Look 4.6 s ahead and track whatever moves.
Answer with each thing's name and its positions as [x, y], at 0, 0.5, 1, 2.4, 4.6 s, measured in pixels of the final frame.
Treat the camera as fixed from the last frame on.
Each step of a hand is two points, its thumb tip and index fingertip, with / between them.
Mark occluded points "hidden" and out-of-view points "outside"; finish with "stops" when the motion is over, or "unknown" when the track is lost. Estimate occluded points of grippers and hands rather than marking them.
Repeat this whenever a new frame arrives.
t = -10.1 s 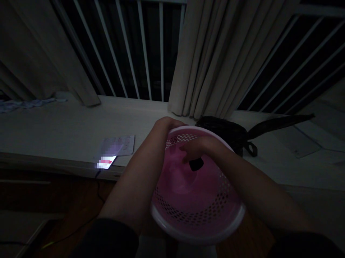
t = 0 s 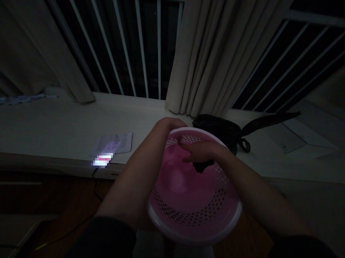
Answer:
small dark cloth: hidden hidden [201, 170] [203, 146] [185, 160]

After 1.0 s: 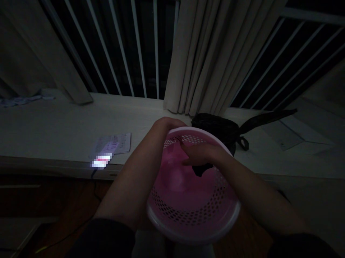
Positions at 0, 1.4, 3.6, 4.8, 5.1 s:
small dark cloth: [201, 169] [202, 145] [184, 160] [199, 174] [199, 172]
right hand: [182, 165]/[179, 141] [189, 127]/[192, 127] [182, 141]/[178, 149] [185, 158]/[179, 140] [186, 156]/[179, 141]

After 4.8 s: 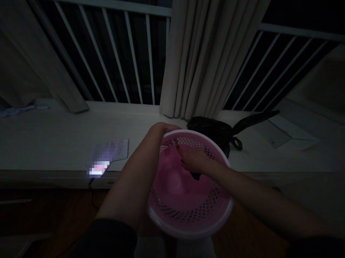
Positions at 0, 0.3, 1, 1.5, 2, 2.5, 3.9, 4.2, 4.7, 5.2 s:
right hand: [182, 160]/[176, 144] [183, 159]/[175, 145] [183, 157]/[176, 147] [181, 159]/[175, 143] [179, 159]/[175, 144] [181, 160]/[176, 144] [182, 159]/[182, 153] [182, 159]/[182, 153] [183, 161]/[179, 146] [183, 160]/[180, 145]

